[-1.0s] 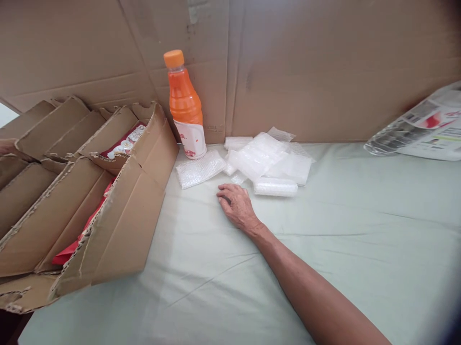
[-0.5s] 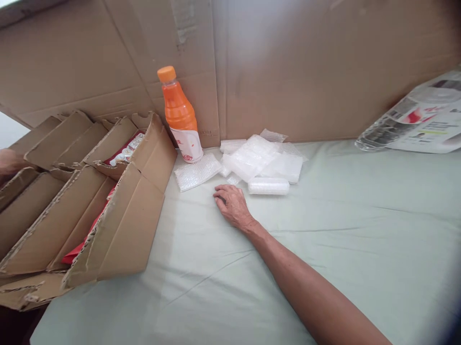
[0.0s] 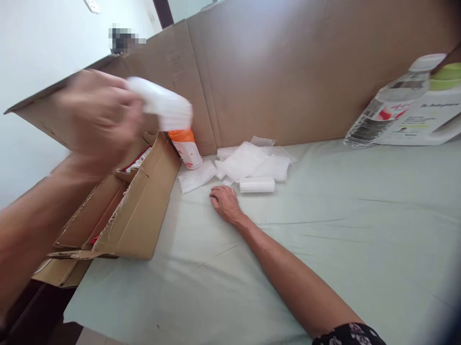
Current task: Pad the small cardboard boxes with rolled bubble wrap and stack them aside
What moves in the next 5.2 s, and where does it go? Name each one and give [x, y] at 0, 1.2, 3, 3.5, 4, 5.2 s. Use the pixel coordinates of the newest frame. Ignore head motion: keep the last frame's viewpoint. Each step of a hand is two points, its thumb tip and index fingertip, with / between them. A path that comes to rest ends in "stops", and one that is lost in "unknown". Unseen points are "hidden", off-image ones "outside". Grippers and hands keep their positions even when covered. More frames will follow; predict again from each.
cardboard box with red snack packs: [121, 213] [121, 213] [210, 211] [217, 202] [215, 199] [216, 212]
curled bubble wrap piece: [163, 103] [214, 157] stops
wide bubble wrap sheet: [243, 161] [243, 161] [243, 161] [248, 157] [253, 152] [279, 238]
left hand: [138, 106]/[148, 103] [203, 228]/[203, 220] [186, 247]/[182, 234] [188, 244]/[186, 240] [187, 242]/[186, 239] [195, 250]/[191, 237]
right hand: [213, 198]/[208, 199] [196, 188]/[197, 179] [260, 240]/[251, 226] unknown

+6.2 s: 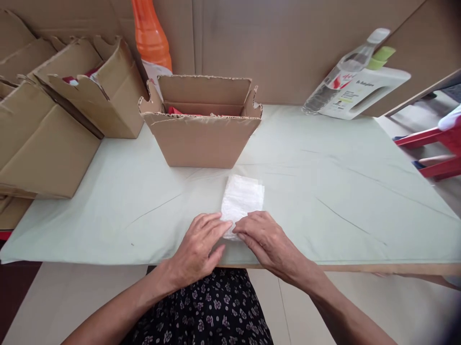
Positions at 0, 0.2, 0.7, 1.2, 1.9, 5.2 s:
wide bubble wrap sheet: [242, 203] [236, 216] [237, 217] [237, 228] [226, 225] hidden
left hand: [220, 241]/[234, 226] [219, 234]/[225, 220] [217, 229]/[220, 211] [219, 225]/[221, 208] [219, 236]/[223, 200] [224, 206]/[224, 191]
right hand: [243, 235]/[235, 237] [249, 239]/[244, 225] [244, 244]/[233, 235] [241, 246]/[238, 232] [238, 234]/[227, 225] [362, 203]/[453, 187]

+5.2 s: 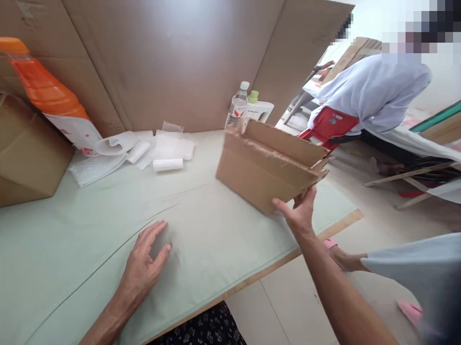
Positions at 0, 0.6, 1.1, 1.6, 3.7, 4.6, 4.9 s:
cardboard box with red snack packs: [268, 168] [288, 130] [281, 129] stops
cardboard box with maroon and blue snack bags: [30, 153] [30, 153] [30, 153] outside [16, 298] [93, 172] [95, 171]
folded bubble wrap sheet: [94, 170] [94, 170] [94, 170] [94, 170] [164, 184] [172, 182] [172, 182]
long rolled bubble wrap strip: [168, 165] [168, 165] [168, 165] [168, 165] [168, 165] [178, 160] [192, 161]
left hand: [166, 241]/[166, 224] [170, 248]/[178, 237] [174, 248]/[181, 236] outside outside [90, 217]/[71, 210] [91, 216]/[73, 212]
right hand: [270, 198]/[306, 172] [283, 150]/[308, 136] [244, 183]/[246, 179] [166, 274]/[149, 267] [188, 211]/[177, 197] [184, 167]/[176, 156] [201, 165]/[194, 159]

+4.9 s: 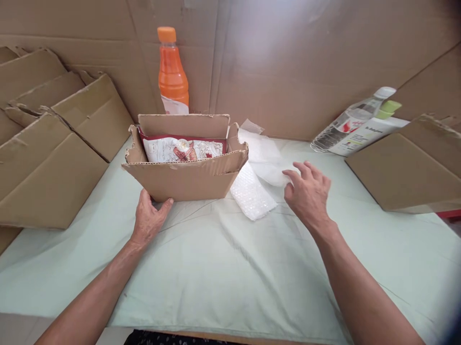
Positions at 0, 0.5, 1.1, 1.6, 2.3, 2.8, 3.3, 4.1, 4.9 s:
folded bubble wrap sheet: [251, 193] [258, 186] [259, 195] stops
long rolled bubble wrap strip: [275, 175] [295, 180] [298, 179] [328, 217] [239, 259] [245, 317] [240, 303] [238, 326] [227, 322]
left hand: [171, 199]/[158, 189] [166, 200]/[159, 192] [165, 197]/[153, 179] [148, 195]/[130, 177] [213, 267]/[219, 247] [228, 294]/[229, 261] [211, 287]/[215, 256] [211, 304]/[213, 275] [204, 305]/[210, 276]
right hand: [284, 183]/[275, 173] [255, 206]/[253, 199] [281, 193]/[275, 176] [332, 229]/[340, 227] [248, 266]/[246, 247] [259, 317]/[260, 273] [251, 300]/[253, 270] [244, 342]/[238, 318] [238, 314]/[231, 290]

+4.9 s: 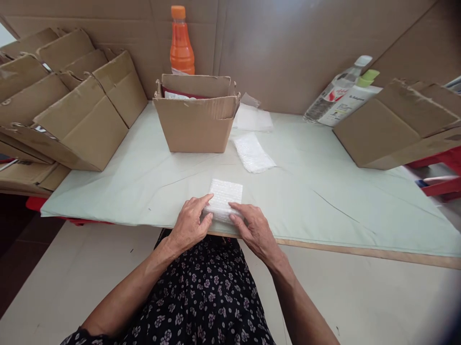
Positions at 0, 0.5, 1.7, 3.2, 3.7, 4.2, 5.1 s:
cardboard box with maroon and blue snack bags: [197, 114] [197, 114] [198, 147] [233, 181] [284, 195] [314, 184] [368, 166]
long rolled bubble wrap strip: [225, 200] [214, 204] [212, 125] [216, 184] [257, 195] hidden hidden
left hand: [209, 212]/[214, 195] [210, 206]/[197, 186] [172, 175]/[185, 172] [187, 201]/[180, 187] [226, 213]/[220, 195] [280, 241]/[292, 226] [225, 197]/[234, 190]
right hand: [233, 214]/[228, 204] [226, 212]/[222, 202] [221, 127]/[224, 128] unknown

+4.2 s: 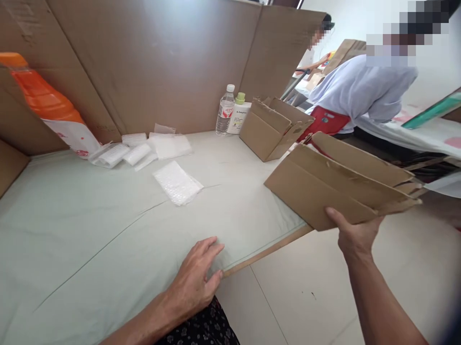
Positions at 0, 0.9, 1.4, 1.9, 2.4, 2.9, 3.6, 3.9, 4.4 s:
cardboard box with maroon and blue snack bags: [217, 201] [246, 165] stops
cardboard box with white carton: outside outside outside outside [61, 227] [80, 227] [91, 232] [58, 243] [82, 179]
folded bubble wrap sheet: [177, 182] [177, 182] [135, 147] [127, 133] stops
left hand: [217, 272]/[226, 246] [142, 257]/[154, 240] [94, 260]/[103, 243] outside outside outside [25, 299]/[13, 290] [31, 295]/[22, 294] [73, 216]/[58, 213]

